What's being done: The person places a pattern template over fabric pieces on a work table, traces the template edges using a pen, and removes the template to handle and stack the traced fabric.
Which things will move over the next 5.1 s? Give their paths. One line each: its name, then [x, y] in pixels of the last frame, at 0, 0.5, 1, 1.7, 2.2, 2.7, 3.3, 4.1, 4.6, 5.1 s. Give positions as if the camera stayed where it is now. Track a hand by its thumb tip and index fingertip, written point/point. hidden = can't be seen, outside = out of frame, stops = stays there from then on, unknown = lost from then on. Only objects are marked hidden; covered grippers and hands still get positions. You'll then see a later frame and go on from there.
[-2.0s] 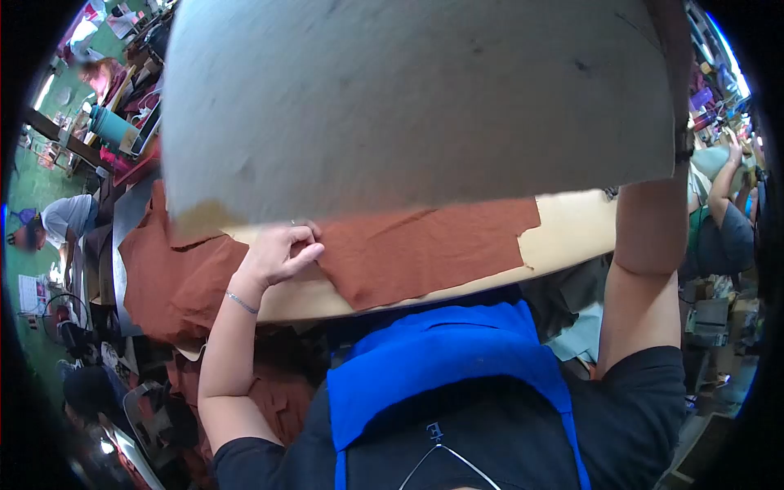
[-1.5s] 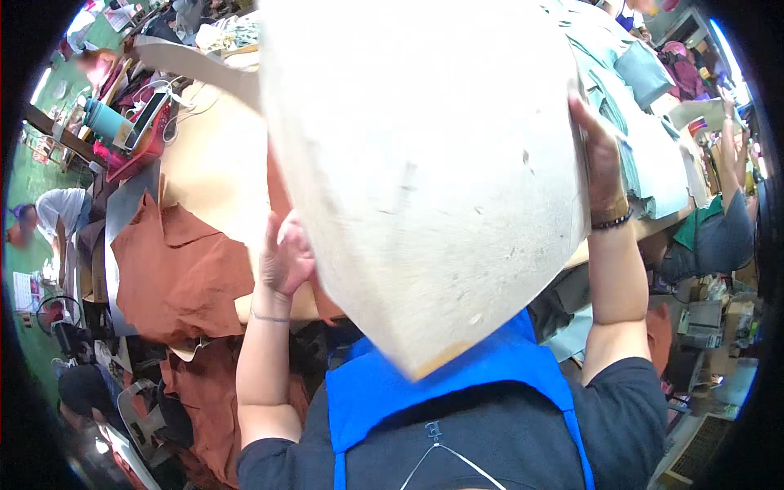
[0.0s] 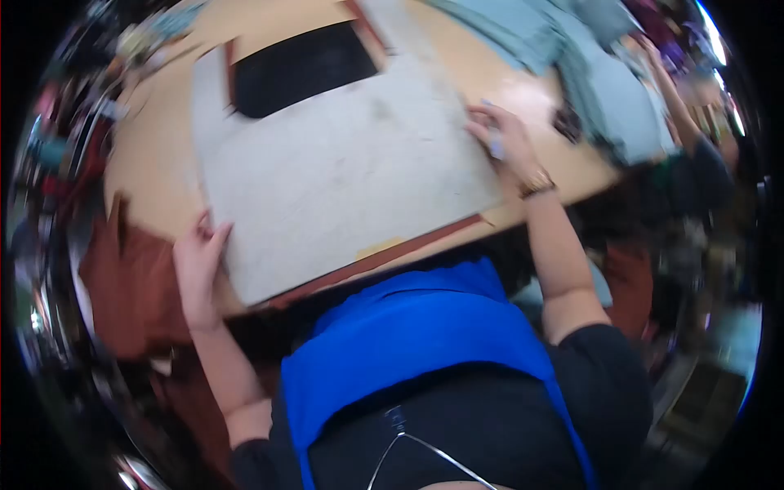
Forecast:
grey cardboard pattern template: [343, 171] [347, 169] [353, 164] [360, 175] [346, 186] [358, 170] [353, 176] [351, 186] [354, 178] [354, 178]
blue ballpoint pen: [494, 135] [498, 133] [417, 74] [358, 70] [364, 142] [363, 141] [375, 132] [347, 73] [352, 75] [351, 81]
left hand: [226, 226]/[210, 212] [225, 230]/[207, 214] [289, 145]/[270, 103] [294, 158]/[278, 111] [296, 159]/[285, 110] [246, 133]/[259, 108] [285, 136]/[276, 110] [289, 138]/[279, 111] [281, 142]/[275, 115] [249, 170]/[236, 139]
right hand: [470, 127]/[474, 113] [468, 127]/[471, 113] [388, 62]/[379, 60] [326, 80]/[330, 81] [346, 137]/[345, 117] [341, 141]/[330, 122] [344, 122]/[336, 107] [316, 83]/[315, 82] [321, 87]/[323, 86] [321, 94]/[328, 95]

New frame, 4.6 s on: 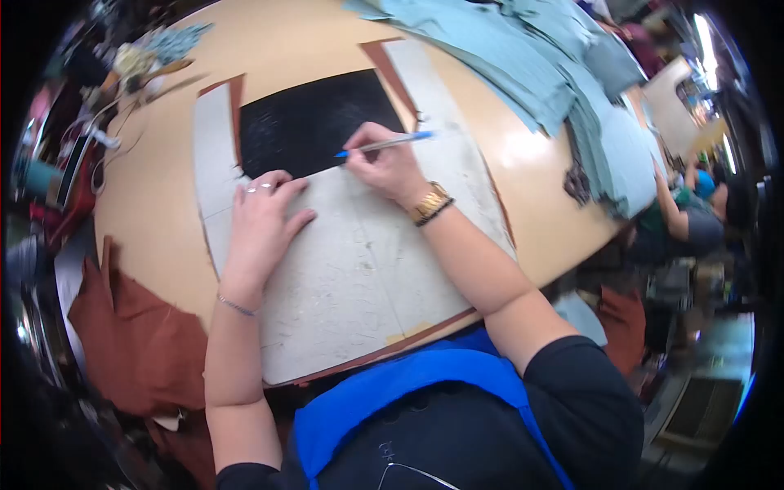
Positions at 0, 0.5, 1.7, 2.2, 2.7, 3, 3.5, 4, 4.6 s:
blue ballpoint pen: [385, 143] [384, 151] [271, 143] [467, 105] [462, 112] [456, 107] [388, 149] [392, 142] [517, 226]
left hand: [303, 214]/[298, 183] [266, 242]/[250, 205] [269, 241]/[246, 208] [270, 242]/[249, 200] [269, 240]/[248, 197] [267, 241]/[247, 198] [267, 241]/[247, 198] [267, 242]/[248, 201] [266, 291]/[218, 262]
right hand: [350, 154]/[352, 153] [350, 162]/[356, 164] [243, 172]/[247, 170] [427, 110]/[428, 111] [428, 116]/[430, 119] [420, 107]/[419, 108] [353, 161]/[358, 160] [356, 150]/[355, 148] [491, 214]/[496, 194]

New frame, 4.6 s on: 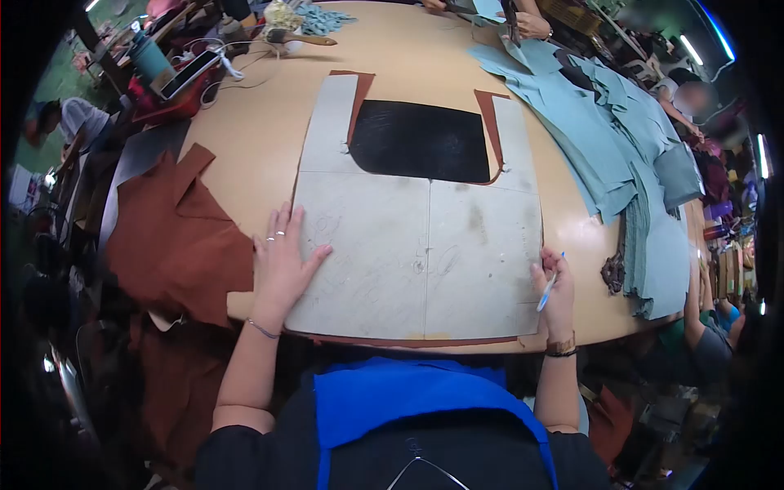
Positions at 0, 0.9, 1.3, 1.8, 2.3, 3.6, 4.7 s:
grey cardboard pattern template: [423, 245] [627, 208] [614, 217] [617, 234] stops
blue ballpoint pen: [550, 284] [619, 298] [638, 302] [583, 285] [475, 278] [559, 278] [653, 79]
rust-brown fabric piece: [423, 343] [218, 276] [175, 373] stops
rust-brown fabric piece: [178, 245] [178, 245] [178, 245] [173, 246] [342, 230] [421, 241] outside
rust-brown fabric piece: hidden hidden hidden [189, 287] [434, 291] [142, 226] [142, 226]
left hand: [327, 250]/[298, 209] [131, 317]/[129, 309] [146, 405]/[136, 411] [198, 260]/[194, 255] [394, 266]/[407, 256] [300, 242]/[291, 197] outside
right hand: [533, 266]/[542, 252] [643, 282]/[645, 283] [638, 289]/[659, 299] [570, 268]/[584, 249] [461, 271]/[463, 263] [553, 265]/[558, 259] [668, 55]/[659, 42]

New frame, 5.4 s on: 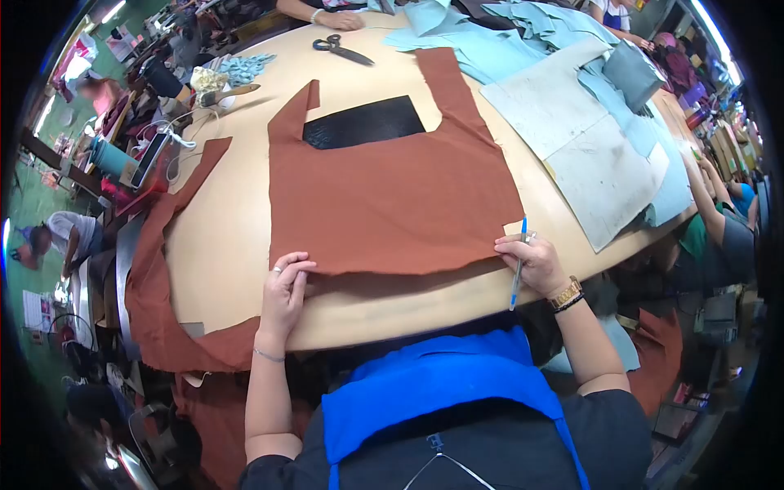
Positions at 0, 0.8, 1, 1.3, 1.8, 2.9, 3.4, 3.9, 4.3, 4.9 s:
grey cardboard pattern template: [578, 149] [590, 133] [642, 114] [508, 101] [401, 194] [395, 208] [398, 212] [391, 210] [394, 212] [397, 207]
blue ballpoint pen: [518, 263] hidden hidden hidden [572, 192] [518, 186] [523, 187] [528, 184] [528, 185] [451, 132]
rust-brown fabric piece: [392, 202] [398, 292] stops
left hand: [304, 272]/[312, 266] [339, 302]/[326, 293] [333, 301]/[322, 297] [297, 186]/[329, 178] [281, 237]/[269, 221] [289, 245]/[272, 229] [287, 244]/[276, 230] [287, 247]/[276, 232] [287, 249]/[275, 235] [370, 172]/[365, 147]
right hand: [501, 258]/[501, 250] [662, 162]/[663, 157] [698, 111]/[691, 104] [657, 26]/[626, 16] [528, 168]/[530, 143] [492, 185]/[505, 164] [504, 183]/[511, 171] [508, 181]/[513, 169] [506, 180]/[511, 169] [422, 127]/[417, 122]

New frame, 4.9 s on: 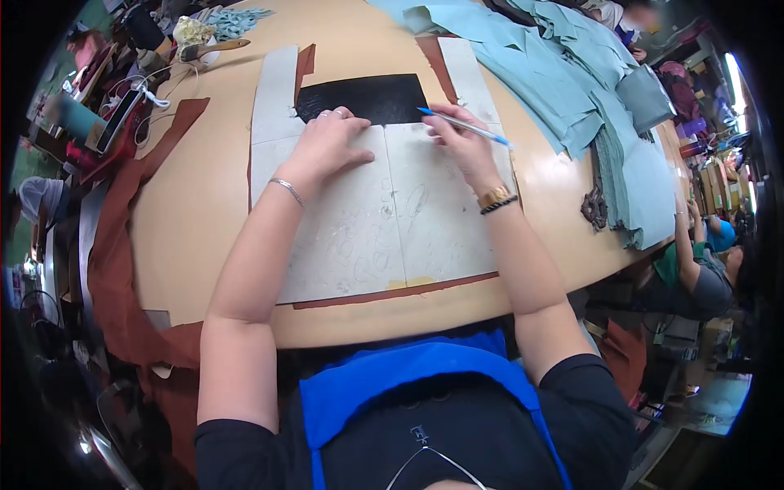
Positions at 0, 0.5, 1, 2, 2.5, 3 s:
blue ballpoint pen: [466, 126] [423, 121] [422, 106] [335, 89] [500, 105] [495, 105]
left hand: [367, 156]/[363, 126] [358, 159]/[351, 131] [339, 177]/[312, 140] stops
right hand: [435, 115]/[428, 108] [394, 125]/[398, 127] [391, 106]/[392, 102] [311, 107]/[315, 105] [471, 103]/[471, 106] [466, 104]/[467, 108]

